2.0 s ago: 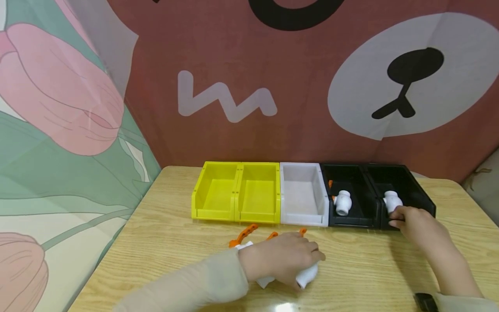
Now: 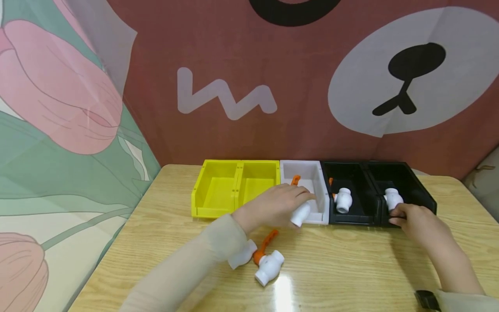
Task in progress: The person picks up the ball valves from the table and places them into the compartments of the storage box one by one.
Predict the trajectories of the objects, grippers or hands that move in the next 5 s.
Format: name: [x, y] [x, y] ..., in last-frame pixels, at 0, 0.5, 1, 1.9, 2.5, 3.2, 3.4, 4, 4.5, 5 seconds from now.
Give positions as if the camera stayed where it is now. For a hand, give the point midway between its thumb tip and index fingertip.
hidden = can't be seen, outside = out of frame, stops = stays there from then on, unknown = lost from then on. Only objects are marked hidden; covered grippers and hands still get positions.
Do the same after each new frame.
white ball valve with orange handle: [300, 212] [304, 200] [303, 189] [306, 190] [311, 195] [313, 197] [313, 197] [309, 198] stops
left hand: [310, 215] [314, 202] [311, 193] [311, 193] [316, 198] [314, 203] [314, 204] [316, 203] stops

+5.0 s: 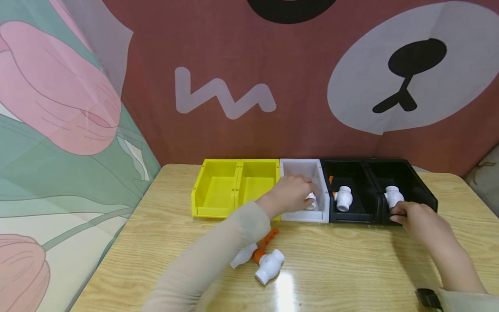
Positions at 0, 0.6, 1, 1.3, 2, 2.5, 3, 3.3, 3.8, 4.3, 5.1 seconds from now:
white ball valve with orange handle: [268, 263] [268, 263] [268, 263] [268, 263] [268, 263] [268, 263] [268, 263] [268, 263] [271, 271] [271, 271] [274, 274]
left hand: [318, 199] [319, 213] [311, 227] [311, 240] [295, 255] [291, 263] [289, 271] [286, 275] [282, 279] stops

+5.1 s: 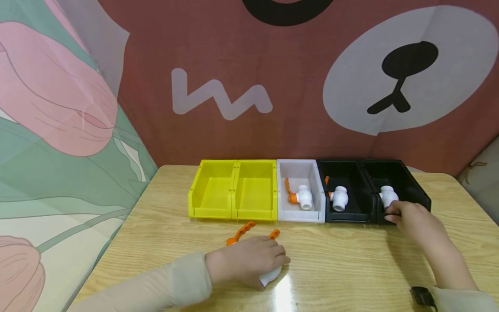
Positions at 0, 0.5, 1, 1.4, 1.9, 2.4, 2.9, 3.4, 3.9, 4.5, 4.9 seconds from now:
white ball valve with orange handle: [270, 272] [269, 252] [261, 234] [258, 223] [257, 207] [256, 197] [259, 189] [259, 189] [263, 191] stops
left hand: [279, 275] [279, 254] [271, 237] [269, 225] [267, 207] [266, 197] [268, 189] [268, 189] [270, 191] stops

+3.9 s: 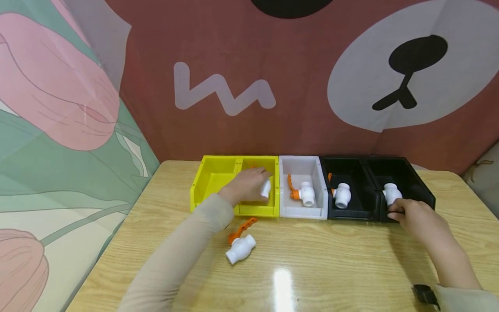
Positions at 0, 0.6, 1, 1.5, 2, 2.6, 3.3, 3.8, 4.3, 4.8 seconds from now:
left hand: [273, 188] [273, 190] [273, 191] [275, 192] [276, 192] [274, 191] [271, 197] [266, 209] [259, 224] [257, 241]

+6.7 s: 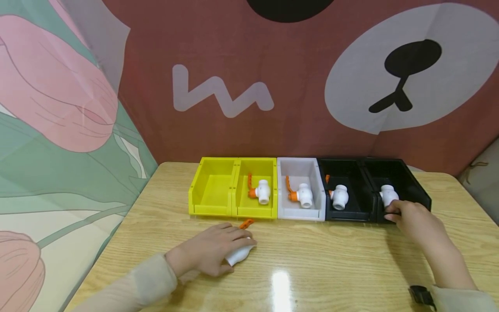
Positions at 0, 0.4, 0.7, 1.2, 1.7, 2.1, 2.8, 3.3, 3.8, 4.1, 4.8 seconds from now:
white ball valve with orange handle: [238, 252] [238, 253] [238, 255] [236, 257] [230, 255] [224, 256] [220, 248] [216, 236] [212, 224] [212, 218] [214, 198]
left hand: [247, 256] [249, 258] [249, 259] [247, 260] [240, 258] [235, 258] [229, 250] [223, 237] [219, 226] [220, 220] [222, 199]

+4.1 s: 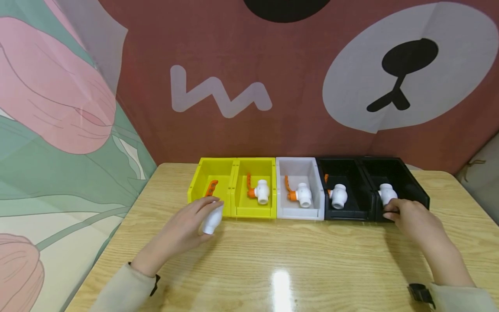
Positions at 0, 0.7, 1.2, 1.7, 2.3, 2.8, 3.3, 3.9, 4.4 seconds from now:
white ball valve with orange handle: [211, 218] [213, 198] [215, 188] [215, 184] [219, 184] [223, 189] stops
left hand: [220, 220] [221, 199] [222, 190] [222, 184] [226, 185] [229, 190] stops

